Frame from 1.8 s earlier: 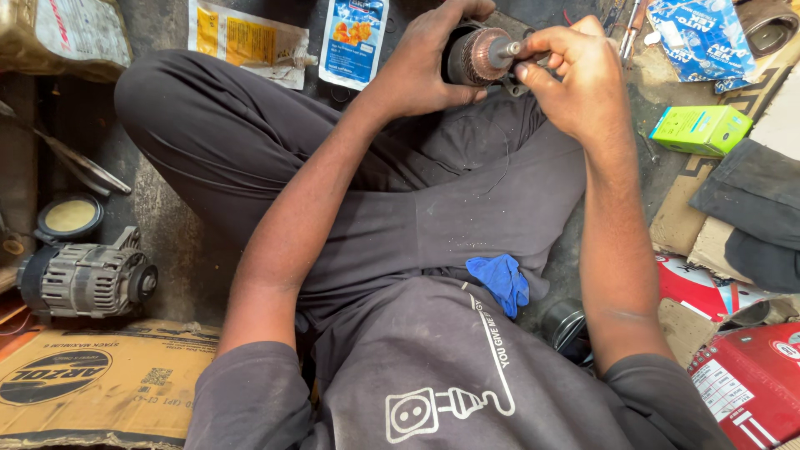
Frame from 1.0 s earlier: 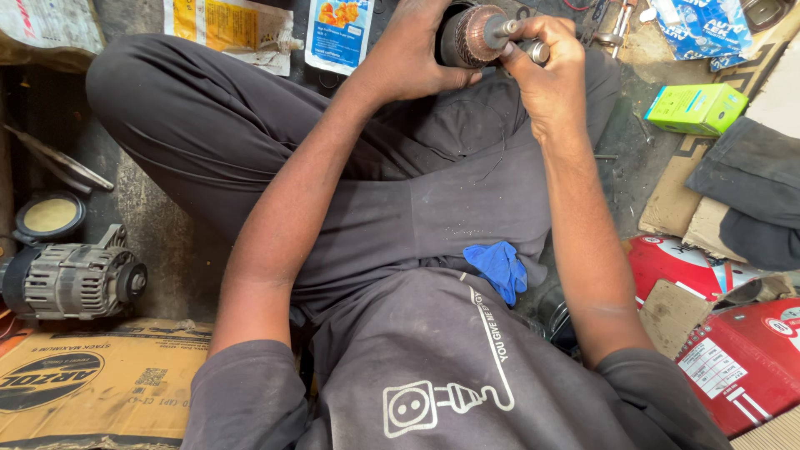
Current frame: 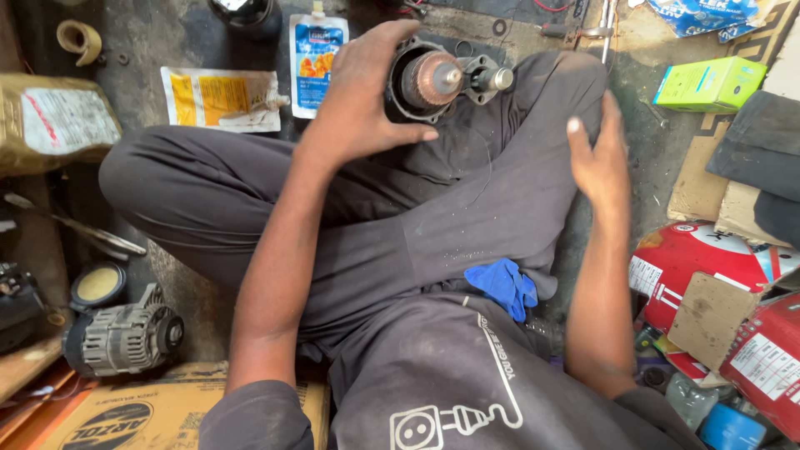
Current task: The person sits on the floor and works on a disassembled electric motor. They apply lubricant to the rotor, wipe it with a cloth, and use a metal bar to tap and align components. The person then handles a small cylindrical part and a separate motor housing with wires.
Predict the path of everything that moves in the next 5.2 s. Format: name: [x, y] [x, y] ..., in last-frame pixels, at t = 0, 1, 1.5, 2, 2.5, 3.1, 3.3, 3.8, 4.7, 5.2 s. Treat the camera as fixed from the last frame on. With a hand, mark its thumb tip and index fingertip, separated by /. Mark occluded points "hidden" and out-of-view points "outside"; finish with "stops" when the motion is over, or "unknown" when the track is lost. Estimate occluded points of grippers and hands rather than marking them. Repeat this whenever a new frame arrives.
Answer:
cylindrical solenoid with red wire: hidden outside outside outside outside outside outside outside outside [581, 140]
left hand: [430, 137]/[413, 25] [445, 118]/[435, 25] [450, 117]/[445, 38] [459, 115]/[444, 56] [460, 123]/[442, 53] [453, 133]/[437, 43] [432, 124]/[400, 21] [417, 125]/[415, 11] [346, 171]/[334, 148] [529, 176]/[508, 141]
right hand: [580, 122]/[616, 91] [489, 31]/[488, 33] [472, 12]/[467, 60] [453, 23]/[459, 41] [461, 5]/[466, 44] outside/[459, 56] outside/[522, 7] [582, 112]/[598, 114] outside [606, 128]/[567, 116]

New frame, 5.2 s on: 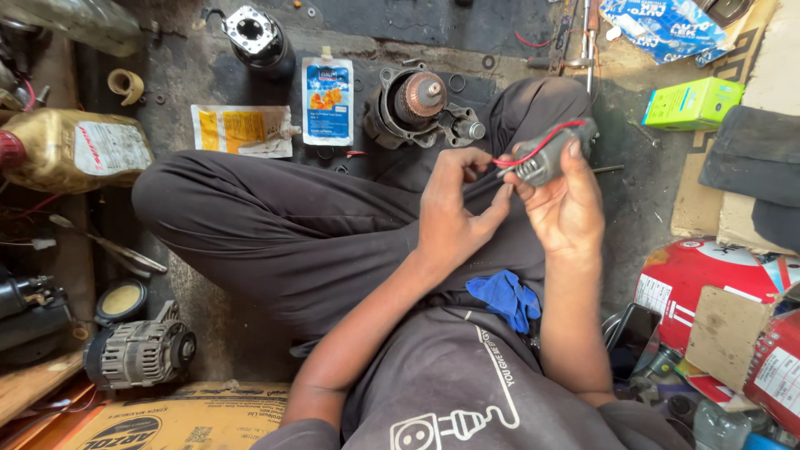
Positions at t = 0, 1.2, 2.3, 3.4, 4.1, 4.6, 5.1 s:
cylindrical solenoid with red wire: [550, 153] [495, 136] [484, 125] [471, 124] [479, 123] [468, 125] [475, 116]
left hand: [508, 187]/[484, 156] [476, 155]/[460, 133] [460, 153]/[463, 137] [442, 159]/[454, 153] [450, 159]/[447, 139] [509, 123]/[503, 99] [467, 130]/[469, 108]
right hand: [578, 144]/[544, 136] [480, 145]/[534, 108] [456, 146]/[498, 99] [452, 150]/[483, 93] [458, 140]/[478, 99] [468, 136]/[473, 105] [456, 144]/[459, 116]

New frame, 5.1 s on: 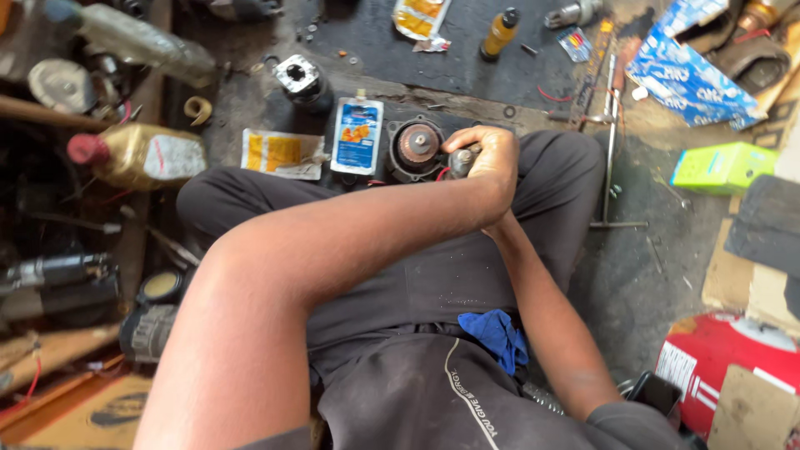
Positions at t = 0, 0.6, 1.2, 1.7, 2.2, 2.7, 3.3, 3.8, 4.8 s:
starter motor housing with copper rotor: [418, 145] [415, 183] [392, 115] [371, 104] [362, 94] [404, 116] [425, 140] stops
cylindrical solenoid with red wire: [462, 160] [432, 139] [374, 122] [379, 125] [383, 128] [388, 131] [401, 142] [404, 142] [397, 144]
left hand: [446, 169]/[450, 150] [437, 152]/[416, 128] [392, 129]/[374, 115] [401, 129]/[382, 102] [400, 128]/[375, 110] [410, 142]/[389, 113] [422, 151]/[403, 120] [424, 155]/[406, 125] [422, 158]/[412, 97]
right hand: [456, 186]/[462, 162] [434, 166]/[435, 115] [501, 145]/[521, 114] [327, 22]/[322, 16] [297, 12]/[296, 11] [462, 92]/[453, 88] [437, 121]/[436, 120] [435, 117]/[439, 118] [428, 124]/[431, 124]

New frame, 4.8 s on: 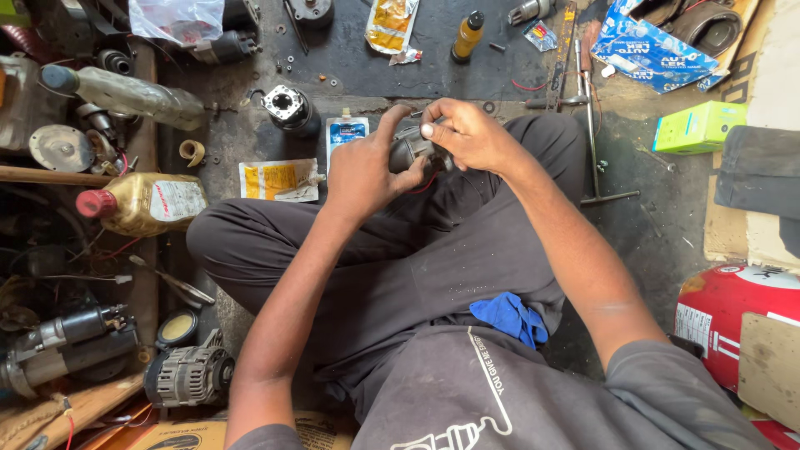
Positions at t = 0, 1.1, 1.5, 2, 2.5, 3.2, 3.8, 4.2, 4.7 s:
starter motor housing with copper rotor: [425, 144] [437, 140] [438, 141] [436, 140] [433, 140] [440, 134] [437, 138] [432, 142] [410, 139]
small metal screw: hidden hidden [469, 158] [440, 158] [437, 158] [436, 153] hidden hidden hidden
left hand: [426, 163]/[407, 106] [428, 160]/[424, 120] [428, 162]/[422, 122] [430, 163]/[423, 119] [428, 163]/[420, 120] [429, 160]/[425, 119] [434, 161]/[425, 120] [428, 166]/[419, 124] [410, 156]/[397, 116]
right hand: [426, 129]/[428, 129] [496, 150]/[490, 144] [478, 163]/[468, 149] [445, 164]/[446, 156] [443, 164]/[442, 155] [444, 162]/[447, 153] [440, 149]/[451, 148] [444, 150]/[445, 154] [427, 149]/[430, 141]

